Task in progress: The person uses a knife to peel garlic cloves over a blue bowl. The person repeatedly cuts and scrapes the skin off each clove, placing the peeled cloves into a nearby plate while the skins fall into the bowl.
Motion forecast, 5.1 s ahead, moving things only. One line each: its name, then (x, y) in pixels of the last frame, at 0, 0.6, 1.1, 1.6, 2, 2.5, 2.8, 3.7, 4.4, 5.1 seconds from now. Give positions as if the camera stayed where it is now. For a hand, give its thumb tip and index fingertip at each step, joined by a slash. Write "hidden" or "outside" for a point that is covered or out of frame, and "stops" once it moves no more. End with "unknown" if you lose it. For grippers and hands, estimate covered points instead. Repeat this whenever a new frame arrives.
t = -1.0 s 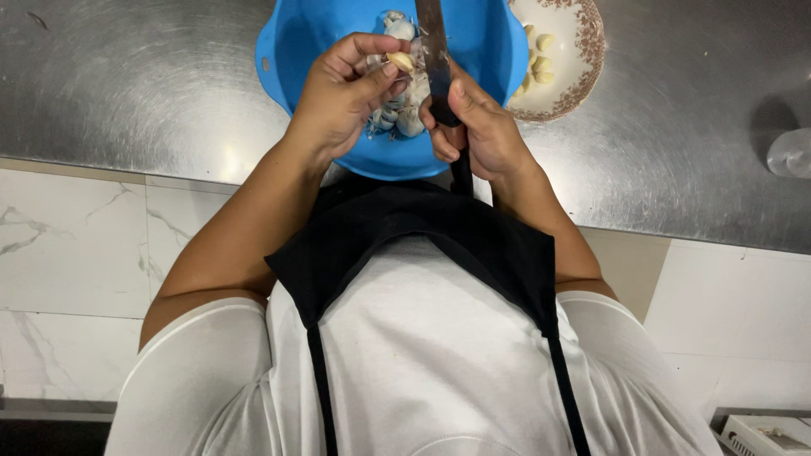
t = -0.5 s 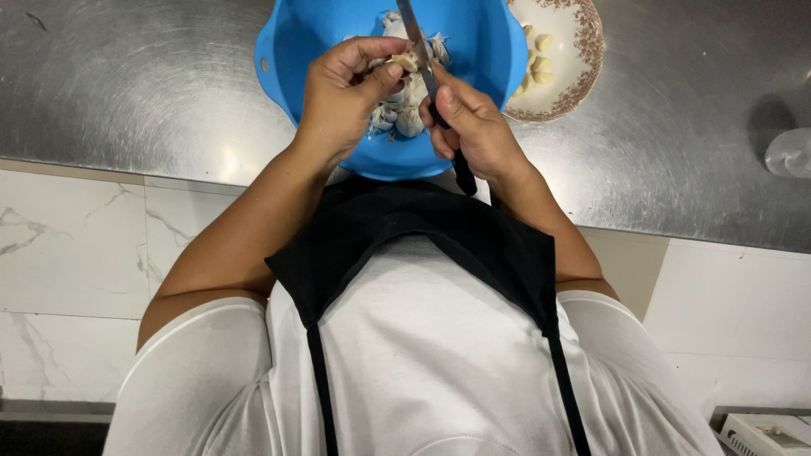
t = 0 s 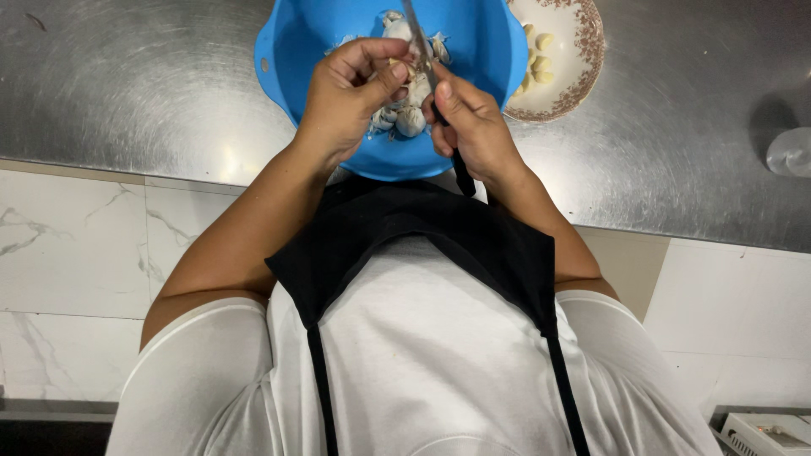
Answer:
black-handled kitchen knife: (433, 92) (451, 92) (437, 92) (442, 92) (448, 92) (437, 92) (437, 92) (442, 92) (432, 93) (429, 94)
pale yellow garlic clove: (402, 66) (397, 65) (408, 52) (404, 59) (405, 68) (402, 51) (411, 48) (413, 55) (402, 58) (400, 58)
left hand: (403, 66)/(408, 47) (385, 62)/(392, 40) (398, 62)/(392, 54) (390, 56)/(389, 48) (400, 62)/(400, 46) (392, 53)/(396, 31) (397, 55)/(400, 41) (398, 56)/(408, 41) (395, 62)/(394, 49) (402, 61)/(394, 51)
right hand: (446, 82)/(421, 56) (466, 71)/(445, 38) (456, 81)/(418, 50) (463, 76)/(422, 56) (465, 74)/(433, 45) (456, 85)/(426, 45) (457, 84)/(423, 44) (461, 80)/(425, 52) (449, 99)/(420, 56) (448, 94)/(416, 60)

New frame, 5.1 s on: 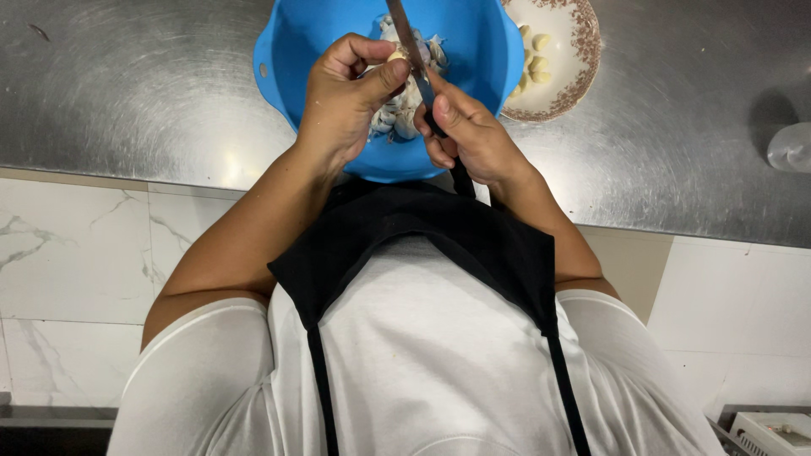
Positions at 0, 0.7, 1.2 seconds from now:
black-handled kitchen knife: (427, 94) (453, 93) (431, 94)
right hand: (445, 94)/(414, 60) (473, 67)/(433, 47) (449, 99)/(419, 55)

